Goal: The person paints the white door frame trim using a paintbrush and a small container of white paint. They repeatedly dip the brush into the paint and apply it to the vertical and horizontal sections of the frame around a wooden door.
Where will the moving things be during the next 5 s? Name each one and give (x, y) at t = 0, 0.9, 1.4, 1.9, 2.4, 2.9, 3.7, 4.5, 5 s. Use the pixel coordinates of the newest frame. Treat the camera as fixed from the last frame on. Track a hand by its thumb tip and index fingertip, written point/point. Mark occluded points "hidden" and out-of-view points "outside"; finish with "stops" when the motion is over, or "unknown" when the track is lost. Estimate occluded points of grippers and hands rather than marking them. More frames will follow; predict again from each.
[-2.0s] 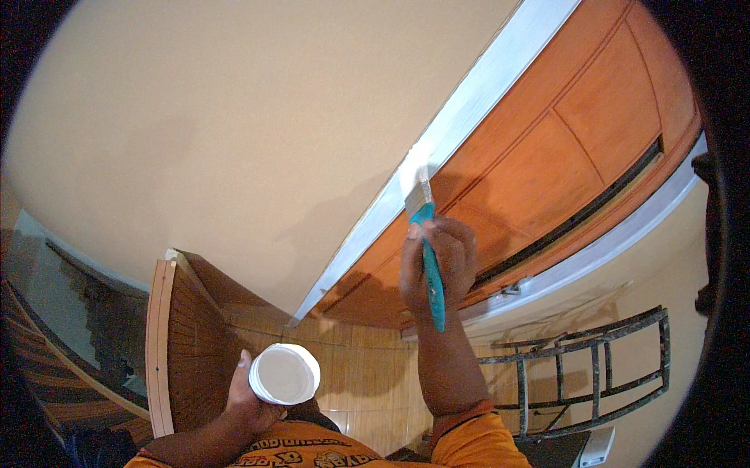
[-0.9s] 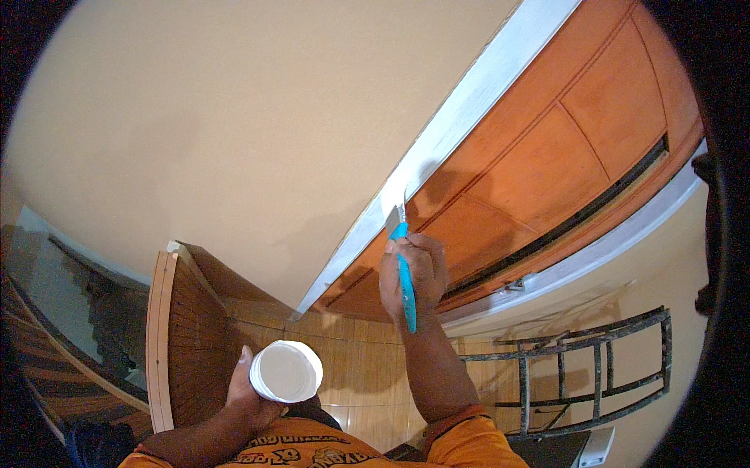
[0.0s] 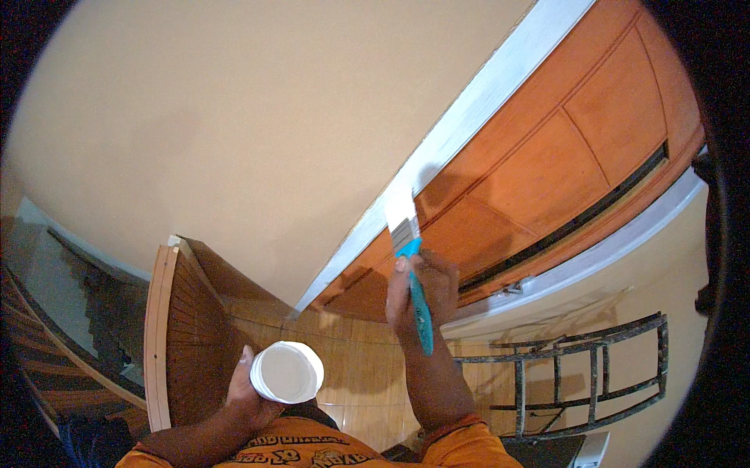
turquoise-handled paintbrush: (412, 267) (396, 262) (385, 279) (402, 256) (387, 266) (374, 278) (370, 288) (474, 380) (411, 351)
small white paint container: (287, 372) (288, 371) (289, 373) (290, 381) (290, 382) (289, 383) (289, 378) (330, 340) (366, 331)
right hand: (402, 264)/(410, 262) (381, 262)/(396, 250) (374, 274)/(382, 269) (391, 251)/(401, 248) (373, 262)/(384, 261) (365, 275)/(373, 274) (359, 289)/(367, 290) (450, 397)/(460, 380) (414, 357)/(405, 343)

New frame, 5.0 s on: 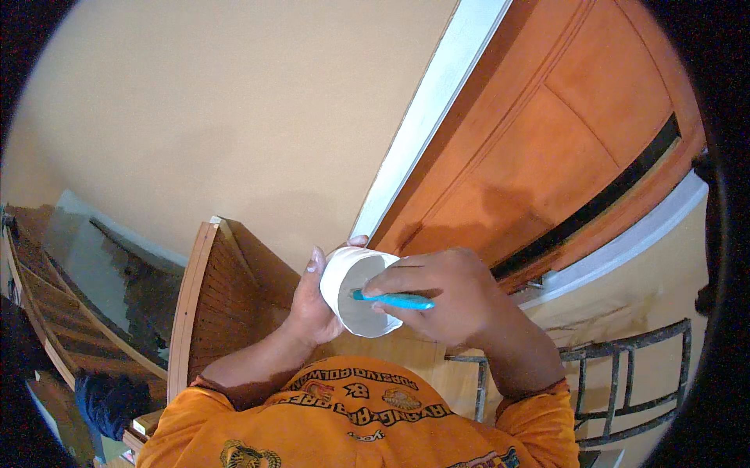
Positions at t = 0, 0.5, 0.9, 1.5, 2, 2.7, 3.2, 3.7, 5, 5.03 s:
turquoise-handled paintbrush: (384, 298) (452, 226) (434, 260) (461, 242) (456, 220) (517, 97) (522, 79) (495, 134) (414, 212) (408, 223)
small white paint container: (361, 290) (379, 267) (378, 267) (369, 269) (348, 269) (325, 284) (335, 288) (337, 290) (339, 297) (339, 298)
left hand: (307, 246)/(364, 242) (325, 242)/(373, 235) (328, 250)/(372, 240) (322, 256)/(362, 247) (305, 260)/(344, 252) (277, 282)/(322, 268) (288, 281)/(329, 273) stops
right hand: (388, 306)/(379, 290) (447, 226)/(446, 221) (428, 268)/(426, 258) (451, 245)/(450, 238) (466, 222)/(465, 217) (509, 92)/(521, 85) (508, 74)/(521, 69) (478, 132)/(491, 124) (411, 205)/(417, 201) (406, 217)/(412, 214)

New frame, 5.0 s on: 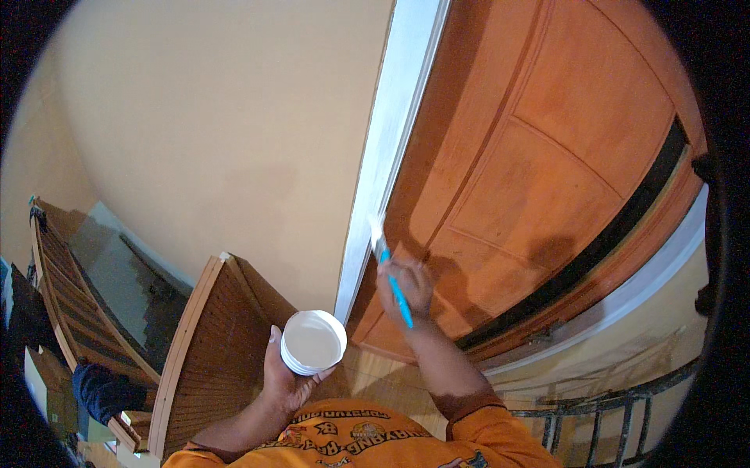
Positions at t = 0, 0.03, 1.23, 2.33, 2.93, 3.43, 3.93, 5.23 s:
turquoise-handled paintbrush: (389, 269) (384, 279) (389, 286) (407, 253) (390, 312) (439, 381) (323, 378) (381, 329)
small white paint container: (313, 342) (313, 343) (320, 342) (328, 345) (329, 342) (334, 353) (321, 347) (331, 322)
left hand: (267, 325)/(310, 323) (267, 325)/(309, 323) (274, 325)/(315, 321) (280, 328)/(323, 326) (285, 324)/(323, 320) (285, 313)/(335, 311) (271, 300)/(325, 296) (286, 296)/(333, 299)
right hand: (387, 261)/(392, 258) (383, 273)/(388, 270) (381, 282)/(384, 280) (400, 250)/(403, 248) (385, 309)/(390, 307) (423, 405)/(445, 381) (328, 382)/(321, 366) (363, 334)/(364, 317)

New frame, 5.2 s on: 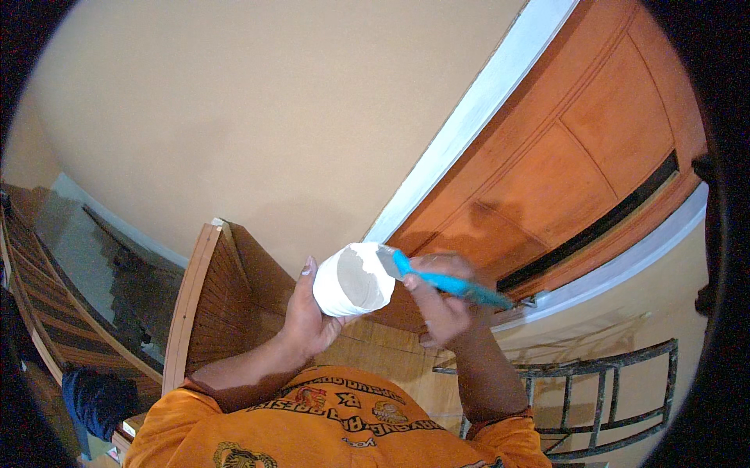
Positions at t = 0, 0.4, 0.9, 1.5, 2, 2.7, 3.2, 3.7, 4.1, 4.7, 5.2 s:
turquoise-handled paintbrush: (428, 277) (399, 278) (502, 221) (462, 220) (592, 110) (568, 119) (429, 254) (577, 99) (431, 255) (455, 212) (454, 209)
small white paint container: (354, 281) (348, 294) (328, 286) (321, 287) (314, 285) (315, 286) (314, 287) (314, 287) (312, 286) (310, 289) (310, 293)
left hand: (307, 258)/(352, 257) (306, 267)/(349, 269) (287, 266)/(329, 268) (277, 260)/(321, 267) (269, 255)/(316, 263) (271, 253)/(317, 264) (270, 253)/(319, 263) (269, 254)/(317, 264) stops
right hand: (409, 285)/(411, 267) (382, 287)/(382, 284) (499, 222)/(507, 221) (452, 212)/(467, 208) (570, 100)/(572, 108) (548, 106)/(551, 113) (424, 251)/(428, 252) (554, 89)/(561, 94) (427, 249)/(432, 253) (450, 214)/(451, 208) (451, 203)/(452, 208)

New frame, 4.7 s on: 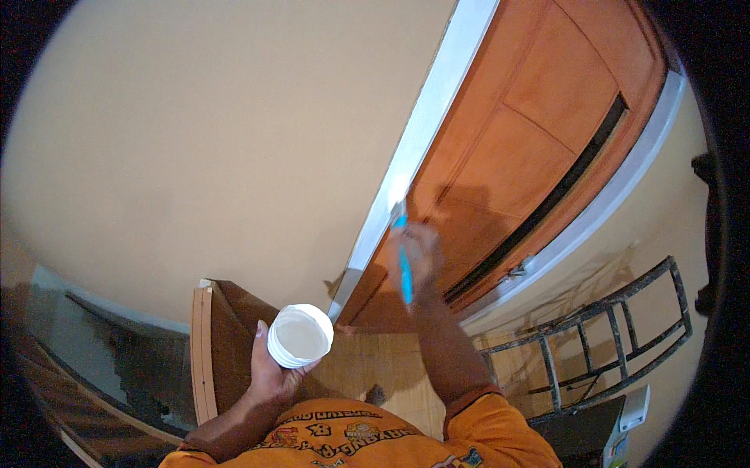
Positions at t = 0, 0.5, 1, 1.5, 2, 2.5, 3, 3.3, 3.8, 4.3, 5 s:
turquoise-handled paintbrush: (402, 240) (401, 234) (372, 282) (412, 236) (367, 300) (402, 237) (416, 216) (411, 226) (395, 242) (382, 262) (461, 165)
right hand: (398, 243)/(397, 237) (397, 230)/(399, 234) (367, 284)/(371, 281) (396, 236)/(401, 229) (363, 300)/(360, 292) (390, 239)/(389, 233) (398, 213)/(401, 213) (400, 223)/(401, 225) (383, 236)/(382, 231) (373, 256)/(374, 248) (440, 164)/(442, 166)

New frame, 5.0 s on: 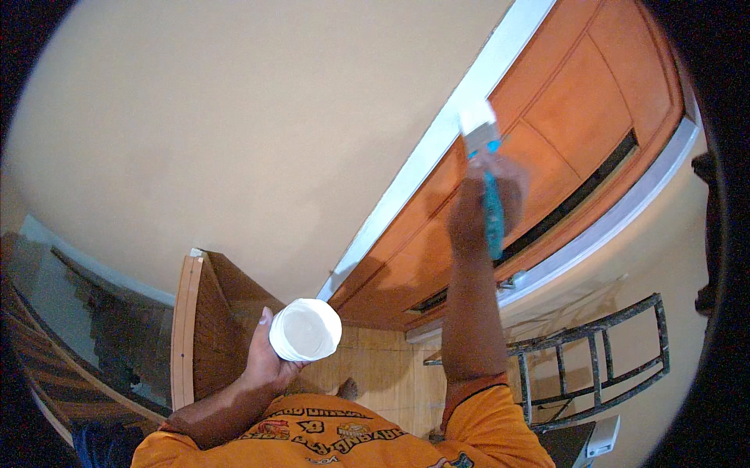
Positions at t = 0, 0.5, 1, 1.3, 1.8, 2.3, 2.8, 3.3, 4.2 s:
turquoise-handled paintbrush: (489, 175) (423, 227) (426, 222) (396, 260) (411, 232) (491, 130) (460, 184) (527, 92) (379, 331)
small white paint container: (305, 330) (305, 330) (302, 329) (302, 328) (297, 326) (298, 321) (294, 320) (296, 322) (288, 325)
left hand: (261, 308)/(305, 308) (263, 308)/(306, 308) (255, 307)/(299, 304) (256, 305)/(299, 303) (252, 303)/(298, 302) (252, 302)/(299, 301) (248, 304)/(293, 301) (250, 303)/(293, 298) (242, 312)/(285, 303)
right hand: (470, 171)/(470, 173) (409, 223)/(411, 225) (420, 213)/(421, 224) (391, 254)/(392, 259) (411, 217)/(411, 220) (474, 121)/(472, 123) (456, 171)/(458, 187) (509, 81)/(514, 82) (369, 330)/(371, 329)

